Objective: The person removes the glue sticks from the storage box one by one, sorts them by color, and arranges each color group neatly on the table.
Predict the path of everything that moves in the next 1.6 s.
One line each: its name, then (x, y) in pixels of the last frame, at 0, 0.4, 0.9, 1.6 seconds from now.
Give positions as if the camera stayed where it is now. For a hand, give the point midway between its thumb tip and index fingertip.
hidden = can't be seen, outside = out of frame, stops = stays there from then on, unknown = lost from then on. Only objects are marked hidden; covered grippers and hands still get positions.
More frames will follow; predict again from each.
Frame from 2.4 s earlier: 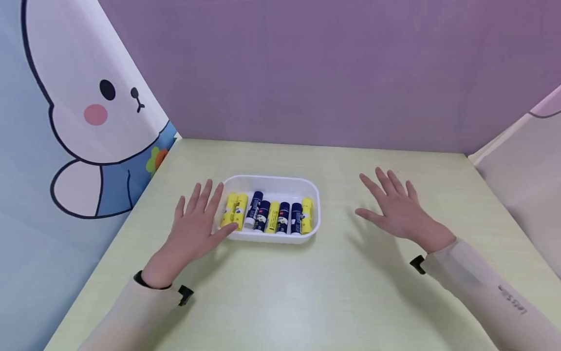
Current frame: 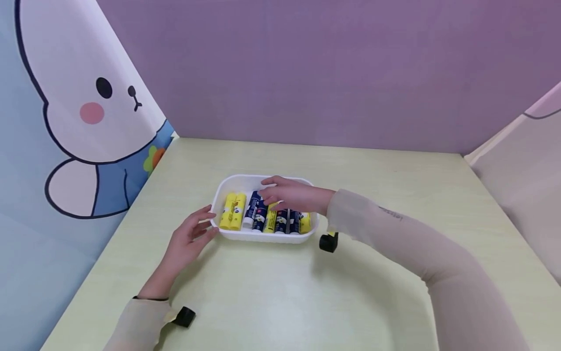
right hand: (259, 188) (247, 184) (239, 187) unknown

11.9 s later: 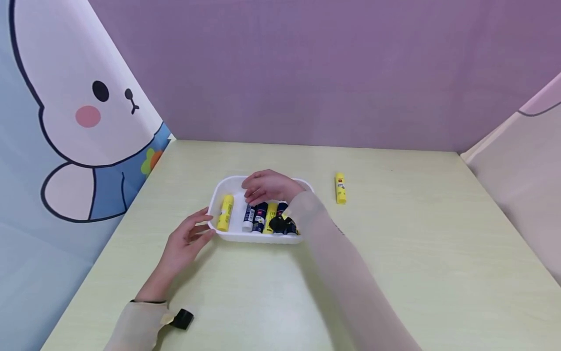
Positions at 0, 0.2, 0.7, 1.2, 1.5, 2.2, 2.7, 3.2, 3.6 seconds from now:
yellow glue stick: (225, 213) (225, 213) (225, 213) (225, 213) (225, 213) (225, 214) (231, 211) (247, 199) (259, 196)
right hand: (240, 186) (234, 191) (228, 196) (227, 197) (226, 199) (219, 204) (224, 198) (242, 185) (255, 181)

